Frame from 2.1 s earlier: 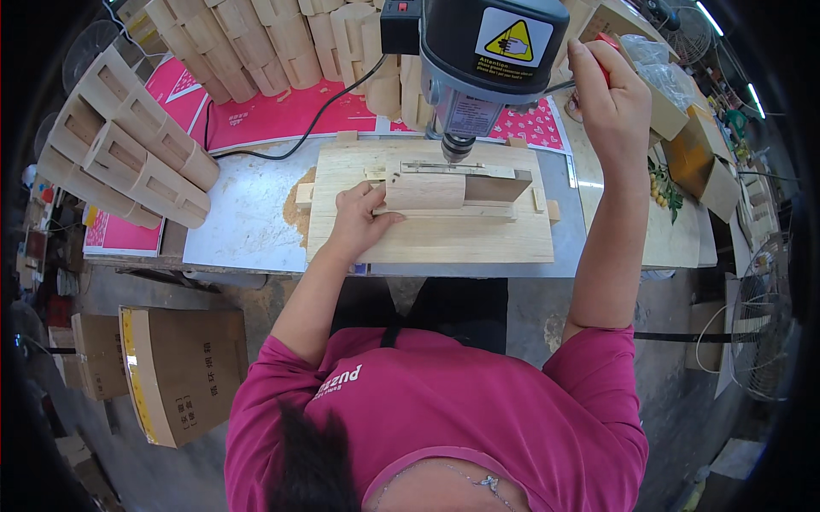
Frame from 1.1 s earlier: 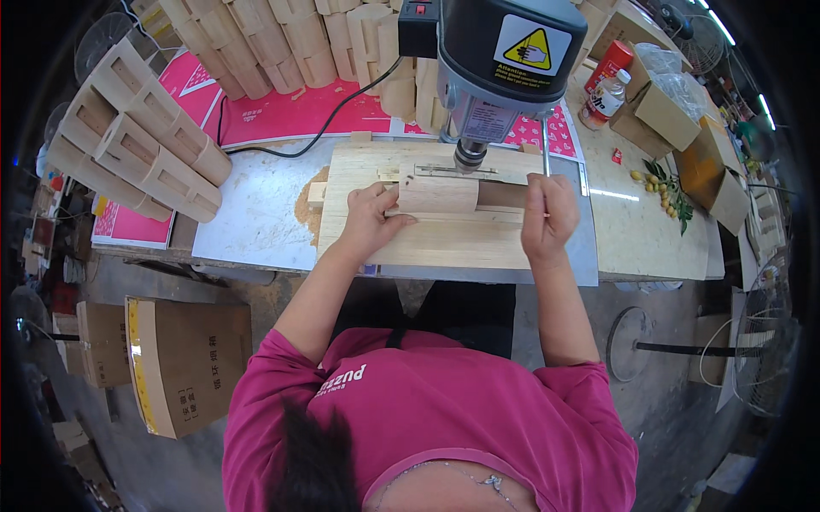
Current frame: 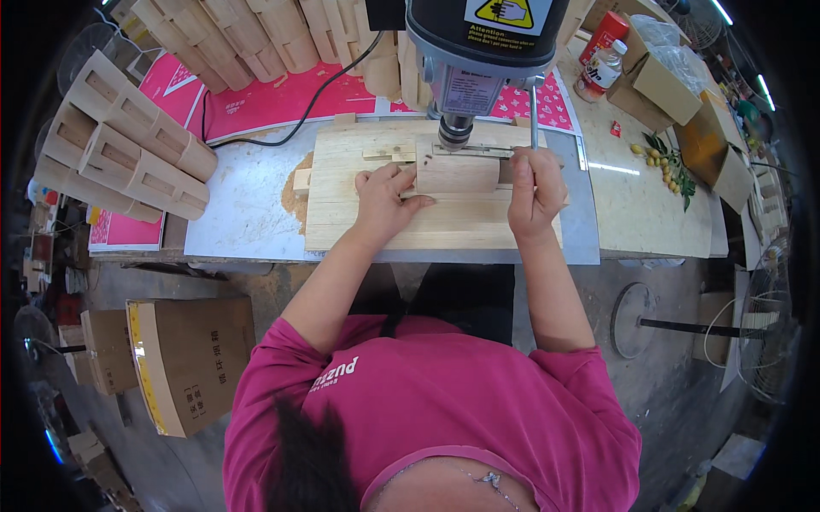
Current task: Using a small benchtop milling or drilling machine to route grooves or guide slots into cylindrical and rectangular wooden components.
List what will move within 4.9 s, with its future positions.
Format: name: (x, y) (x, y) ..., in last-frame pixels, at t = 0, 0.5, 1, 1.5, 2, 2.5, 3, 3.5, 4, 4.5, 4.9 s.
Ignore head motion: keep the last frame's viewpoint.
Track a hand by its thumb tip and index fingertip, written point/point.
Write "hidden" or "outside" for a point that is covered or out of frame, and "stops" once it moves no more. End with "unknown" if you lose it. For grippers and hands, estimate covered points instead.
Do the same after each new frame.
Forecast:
slotted wooden cylinder: (457, 170) (457, 168) (437, 186) (324, 223) (409, 218) (442, 183) (429, 168) (430, 169) (427, 167) (436, 168) (459, 167)
wood and metal drilling guide: (510, 164) (521, 165) (501, 182) (491, 205) (485, 207) (502, 175) (491, 161) (499, 162) (495, 161) (504, 162) (523, 165)
drill press feed lever with red knob: (534, 169) (584, 3) outside outside outside outside outside (589, 3) (547, 162) (607, 38) (593, 9)
left hand: (429, 205)/(423, 170) (431, 206)/(423, 172) (414, 217)/(406, 192) (300, 219)/(295, 225) (374, 193)/(377, 210) (413, 225)/(405, 184) (402, 204)/(393, 167) (404, 203)/(396, 167) (402, 202)/(398, 170) (409, 205)/(404, 167) (432, 203)/(424, 163)
right hand: (521, 157)/(518, 150) outside (518, 190)/(521, 168) (519, 217)/(520, 200) (511, 218)/(513, 198) (514, 185)/(519, 165) (512, 147)/(524, 114) outside/(574, 5) (529, 153)/(527, 143) (579, 48)/(578, 52) outside/(579, 7)

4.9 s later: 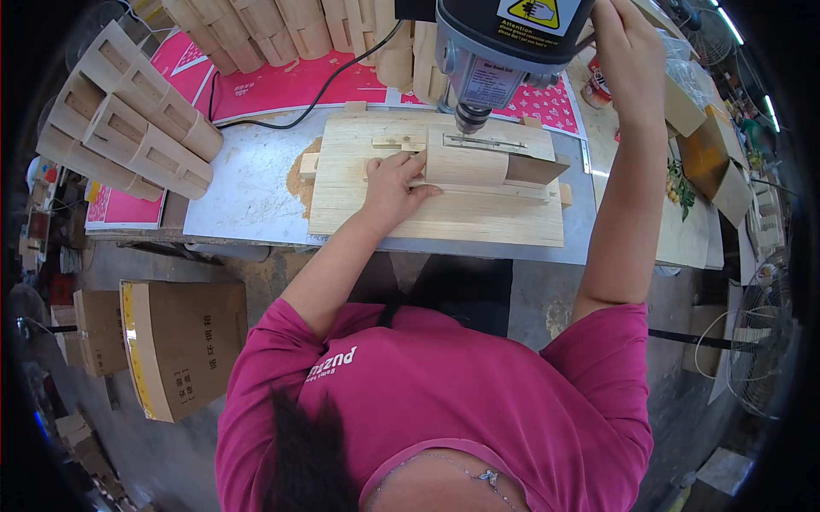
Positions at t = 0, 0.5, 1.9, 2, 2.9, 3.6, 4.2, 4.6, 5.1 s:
slotted wooden cylinder: (466, 161) (466, 159) (286, 189) (261, 192) (241, 175) (81, 108) (81, 106) (97, 98) (102, 101)
wood and metal drilling guide: (529, 163) (517, 158) (505, 202) (498, 206) (499, 207) (498, 210) (497, 212) (501, 210) (503, 211)
drill press feed lever with red knob: (610, 18) (547, 163) hidden hidden hidden hidden hidden hidden hidden
left hand: (437, 195)/(432, 155) (437, 192)/(430, 163) (264, 192)/(258, 189) (240, 189)/(235, 192) (266, 172)/(211, 180) (89, 86)/(56, 115) (136, 113)/(80, 152) (221, 170)/(170, 188) (215, 167)/(172, 185)
right hand: (598, 0)/(597, 15) (534, 151)/(532, 142) (533, 217)/(537, 201) (527, 222)/(530, 205) (521, 225)/(525, 210) (521, 229)/(525, 214) stops

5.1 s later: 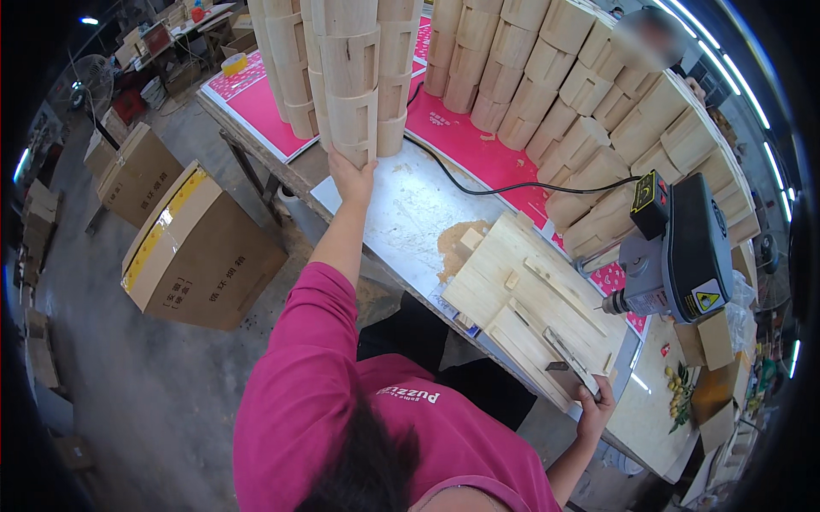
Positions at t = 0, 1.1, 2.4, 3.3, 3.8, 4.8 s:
slotted wooden cylinder: (345, 13) (320, 12) stops
wood and metal drilling guide: (571, 366) (567, 365) (567, 392) (570, 397) (567, 401) (565, 382)
stack of three wooden cylinders: (441, 49) (441, 49) (429, 51) (432, 53) (426, 51) (425, 59)
left hand: (376, 163)/(329, 141) (377, 149)/(337, 126) (436, 84)/(413, 75) (442, 73)/(431, 60) (438, 72)/(417, 53) (442, 82)/(409, 69)
right hand: (578, 388)/(586, 380) (574, 387)/(583, 378) (574, 408)/(585, 393) (581, 408)/(586, 392) (572, 411)/(585, 396) (567, 399)/(581, 387)

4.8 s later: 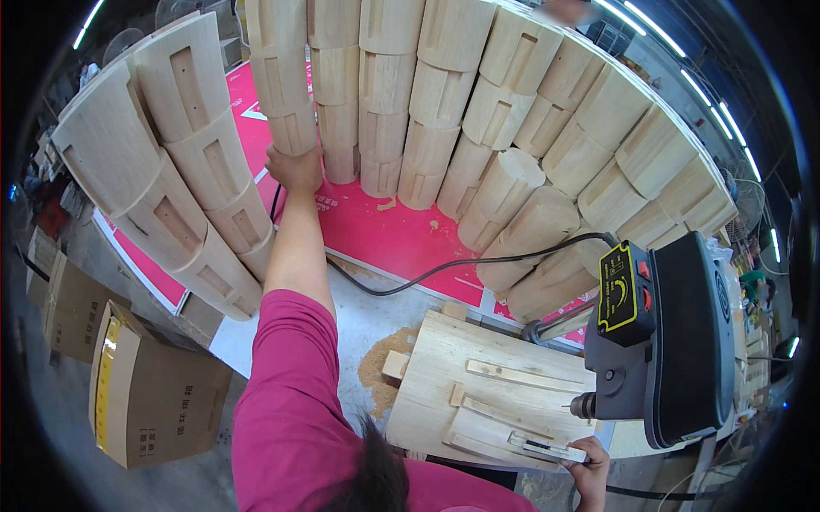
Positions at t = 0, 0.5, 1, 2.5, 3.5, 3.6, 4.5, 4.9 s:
slotted wooden cylinder with dark streak: (275, 23) (295, 29) (349, 41) (376, 55) (397, 123) (440, 275) (452, 432) (508, 441)
wood and metal drilling guide: (550, 449) (546, 440) (546, 432) (545, 427) (543, 422) (541, 424) (546, 424) (551, 424)
stack of three wooden cylinders: (292, 125) (307, 148) (349, 169) (377, 211) (405, 268) stops
left hand: (318, 149)/(277, 144) (334, 175)/(293, 162) (373, 205)/(329, 183) (399, 250)/(348, 220) (445, 189)/(345, 42) (455, 343)/(414, 204) (476, 422)/(485, 391) (521, 351)/(523, 340)
right hand: (556, 464)/(568, 449) (555, 457)/(565, 446) (558, 451)/(566, 437) (552, 443)/(561, 430) (549, 440)/(558, 427) (549, 441)/(558, 428) (555, 437)/(562, 422) (554, 438)/(563, 422)

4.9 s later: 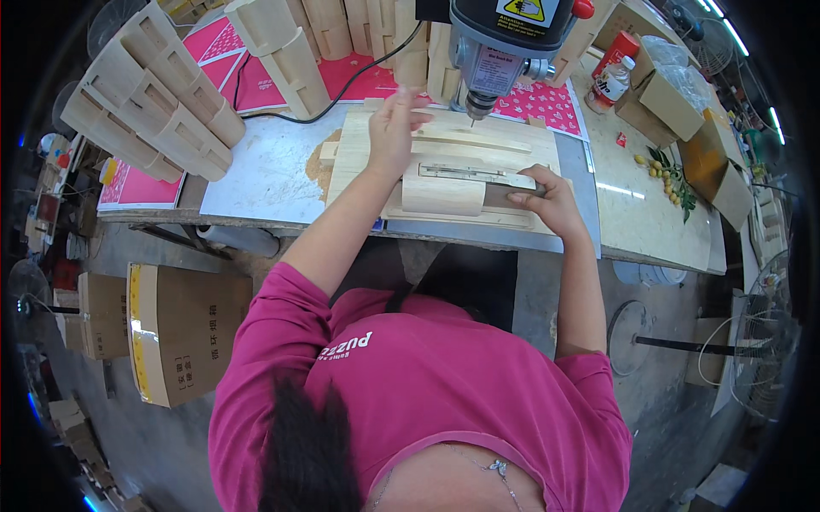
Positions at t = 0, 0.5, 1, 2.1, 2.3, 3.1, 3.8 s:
slotted wooden cylinder with dark streak: (443, 189) (458, 170) (450, 155) (446, 156) (446, 158) (475, 156) (475, 159)
wood and metal drilling guide: (501, 184) (515, 173) (507, 153) (510, 156) (507, 159) (535, 159) (520, 158)
drill press feed lever with red knob: (582, 9) (582, 9) (582, 9) (570, 133) (544, 152) (583, 5) (546, 153)
left hand: (409, 90)/(425, 95) (433, 209)/(419, 160) (424, 187)/(418, 145) (422, 183)/(417, 157) (423, 187)/(415, 161) (446, 186)/(441, 150) (449, 187)/(442, 164)
right hand: (510, 199)/(515, 182) (523, 187)/(530, 171) (511, 163)/(519, 144) (559, 126)/(558, 130) (535, 143)/(533, 137) outside/(575, 1) (533, 146)/(531, 136)

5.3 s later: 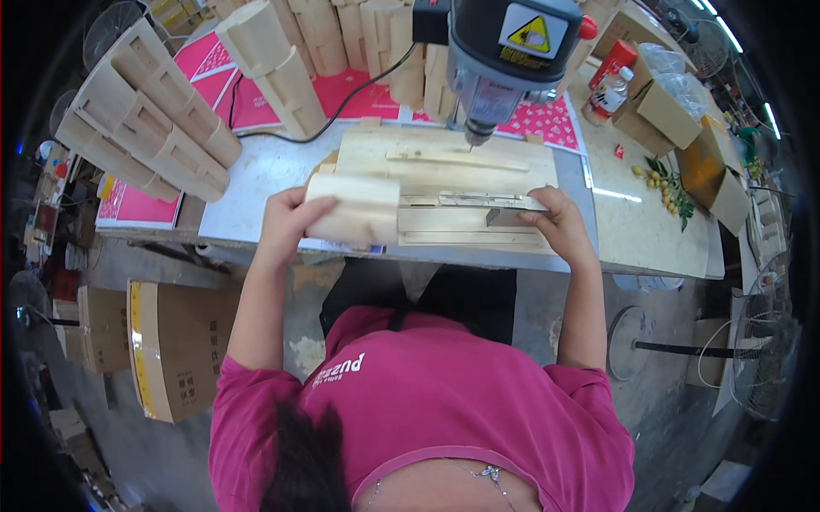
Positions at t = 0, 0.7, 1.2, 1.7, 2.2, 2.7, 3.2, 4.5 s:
slotted wooden cylinder with dark streak: (352, 210) (451, 213) (467, 177) (442, 177) (444, 177) (445, 175) (447, 177) (482, 178)
wood and metal drilling guide: (504, 207) (507, 212) (519, 177) (506, 175) (510, 177) (509, 177) (511, 177) (537, 182)
drill press feed lever with red knob: (587, 28) (587, 28) (587, 28) (597, 43) (609, 61) (556, 171) (602, 63) (604, 145)
left hand: (333, 200)/(333, 201) (418, 211)/(414, 211) (441, 223)/(427, 172) (420, 210)/(413, 173) (424, 211)/(418, 177) (423, 210)/(417, 177) (428, 211)/(424, 176) (453, 213)/(445, 177)
right hand: (525, 218)/(528, 200) (517, 221)/(524, 201) (528, 188)/(534, 167) (538, 138)/(548, 114) (595, 30)/(593, 48) (544, 164)/(538, 150) (596, 58)/(593, 61) (591, 125)/(583, 122)

